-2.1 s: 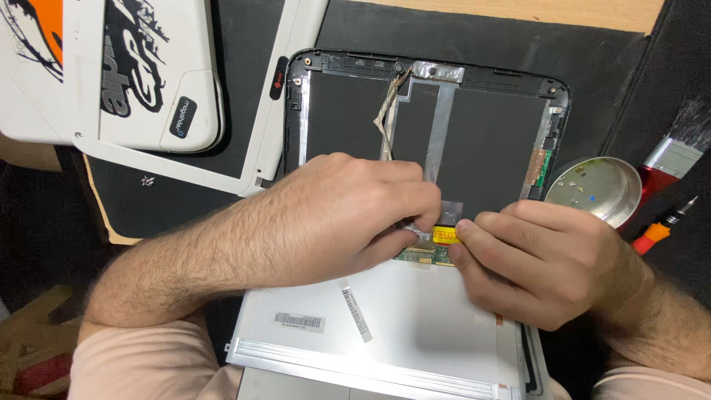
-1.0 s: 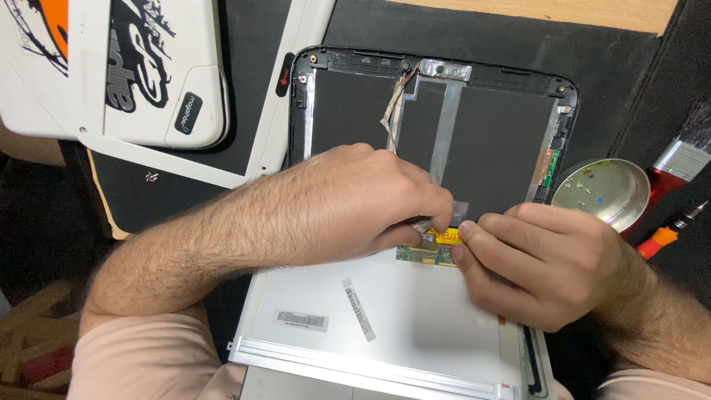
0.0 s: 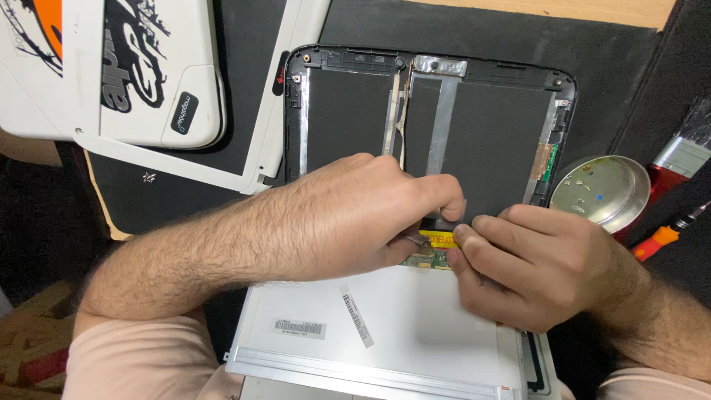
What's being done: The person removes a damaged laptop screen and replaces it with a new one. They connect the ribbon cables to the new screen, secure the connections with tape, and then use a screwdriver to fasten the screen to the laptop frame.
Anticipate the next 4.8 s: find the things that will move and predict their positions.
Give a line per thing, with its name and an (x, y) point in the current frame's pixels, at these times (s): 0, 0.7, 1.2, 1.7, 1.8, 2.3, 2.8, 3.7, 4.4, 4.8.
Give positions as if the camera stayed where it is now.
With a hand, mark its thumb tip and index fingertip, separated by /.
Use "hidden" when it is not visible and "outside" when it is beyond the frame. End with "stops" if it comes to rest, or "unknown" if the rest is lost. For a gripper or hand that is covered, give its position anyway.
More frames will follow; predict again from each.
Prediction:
laptop LCD screen panel: (382, 313) (385, 314) (394, 311) (394, 311) (393, 309) (395, 310) (395, 310) (392, 332) (392, 308) (390, 304)
display ribbon cable with taped connector: (403, 144) (395, 142) (402, 157) (403, 161) (405, 161) (397, 161) (396, 159) (398, 161) (409, 162) (408, 165)
left hand: (416, 245)/(442, 215) (414, 233)/(420, 216) outside/(370, 260) (338, 394)/(366, 260) (339, 394)/(373, 261) (340, 397)/(380, 261) outside/(383, 264) outside/(391, 286) (346, 385)/(387, 260) (346, 380)/(389, 259)
right hand: (454, 255)/(477, 267) (460, 256)/(477, 259) (516, 273)/(441, 250) (426, 254)/(432, 250) (425, 254)/(423, 243) (429, 250)/(427, 237) (434, 239)/(428, 230) (439, 240)/(444, 241) (438, 243)/(437, 234) (430, 245)/(434, 243)

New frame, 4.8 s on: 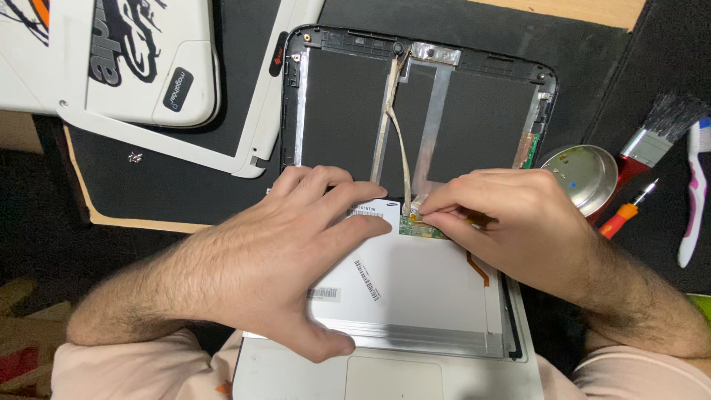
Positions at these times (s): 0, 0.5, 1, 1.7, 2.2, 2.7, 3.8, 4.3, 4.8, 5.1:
right hand: (423, 218)/(426, 217) (423, 210)/(434, 220) (429, 216)/(442, 220) (422, 217)/(452, 213) (424, 215)/(454, 212) (422, 213)/(453, 209) (424, 219)/(458, 217) (433, 212)/(426, 212) (429, 219)/(424, 212) (442, 213)/(439, 218)

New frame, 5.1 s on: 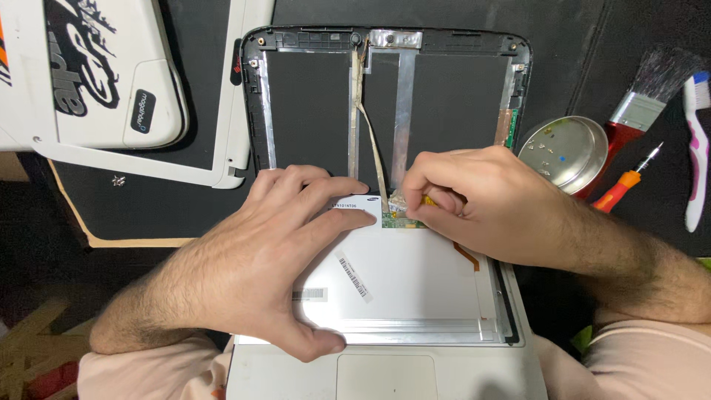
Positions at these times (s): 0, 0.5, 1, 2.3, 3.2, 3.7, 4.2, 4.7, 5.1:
right hand: (423, 203)/(418, 210) (415, 213)/(423, 196) (413, 213)/(424, 202) (407, 206)/(402, 191) (409, 204)/(418, 200) (407, 205)/(424, 198) (406, 204)/(423, 197) (408, 202)/(423, 200) (406, 204)/(427, 202)

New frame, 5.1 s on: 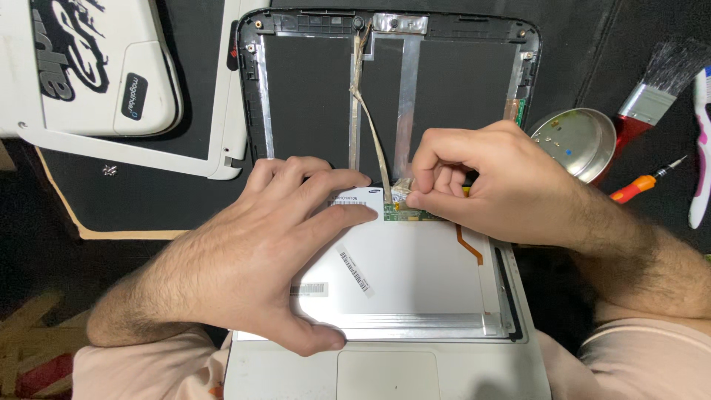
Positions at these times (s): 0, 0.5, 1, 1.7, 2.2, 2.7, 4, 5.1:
display ribbon cable with taped connector: (372, 124) (375, 125) (373, 126) (370, 125) (354, 113) (353, 115) (362, 117) (363, 117)
left hand: (338, 347)/(371, 218) (334, 350)/(371, 217) (334, 348)/(369, 217) (334, 350)/(370, 218) (342, 338)/(364, 213) (335, 336)/(364, 212) stops
right hand: (408, 198)/(429, 196) (411, 202)/(424, 199) (410, 201)/(416, 200) (412, 194)/(415, 197) (402, 196)/(405, 189) (401, 184)/(404, 176) (420, 183)/(411, 185) (424, 183)/(406, 180)

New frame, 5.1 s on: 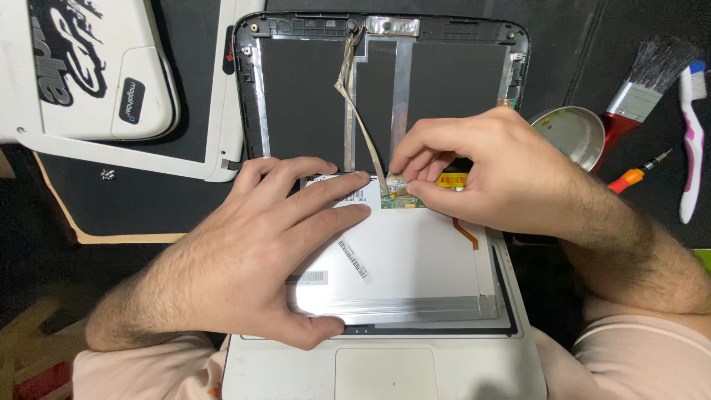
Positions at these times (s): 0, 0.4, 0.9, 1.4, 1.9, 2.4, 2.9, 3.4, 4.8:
laptop LCD screen panel: (369, 248) (369, 248) (369, 248) (369, 248) (369, 248) (368, 247) (364, 248) (363, 244) (389, 128)
left hand: (335, 330)/(366, 212) (336, 330)/(364, 211) (334, 330)/(364, 214) (333, 327)/(366, 215) (339, 333)/(362, 219) (338, 332)/(361, 220) (235, 264)/(293, 246) (233, 251)/(268, 234) (269, 163)/(260, 119)
right hand: (419, 182)/(401, 179) (407, 182)/(405, 179) (419, 183)/(416, 182) (417, 187)/(416, 186) (425, 177)/(407, 192) (403, 187)/(397, 184) (444, 201)/(402, 191) (489, 226)/(448, 216) (498, 156)/(538, 37)

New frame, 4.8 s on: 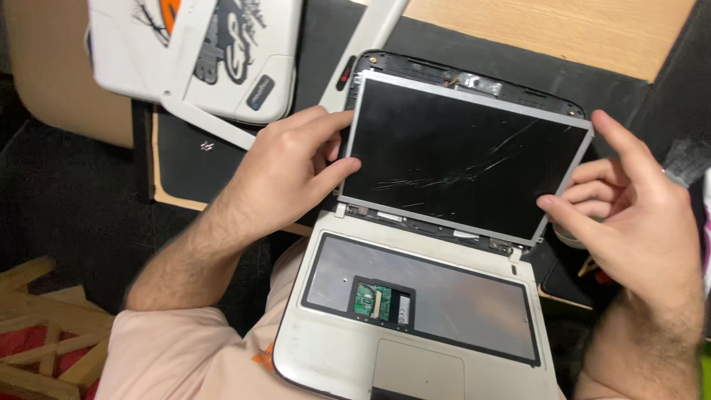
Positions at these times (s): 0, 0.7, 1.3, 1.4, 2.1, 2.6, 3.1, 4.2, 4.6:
laptop LCD screen panel: (460, 159) (458, 148) (453, 148) stops
left hand: (353, 165)/(359, 127) (355, 158)/(356, 114) (354, 158)/(360, 104) (355, 159)/(366, 107) (348, 158)/(364, 102) (343, 161)/(364, 100) (331, 188)/(353, 115) (338, 191)/(333, 183) (334, 189)/(333, 182)
right hand: (545, 204)/(597, 115) (543, 192)/(589, 106) (500, 239)/(509, 136) (494, 236)/(501, 137) (498, 232)/(507, 146) (493, 230)/(504, 151) (493, 226)/(500, 153) (534, 239)/(553, 118) (527, 243)/(563, 113)

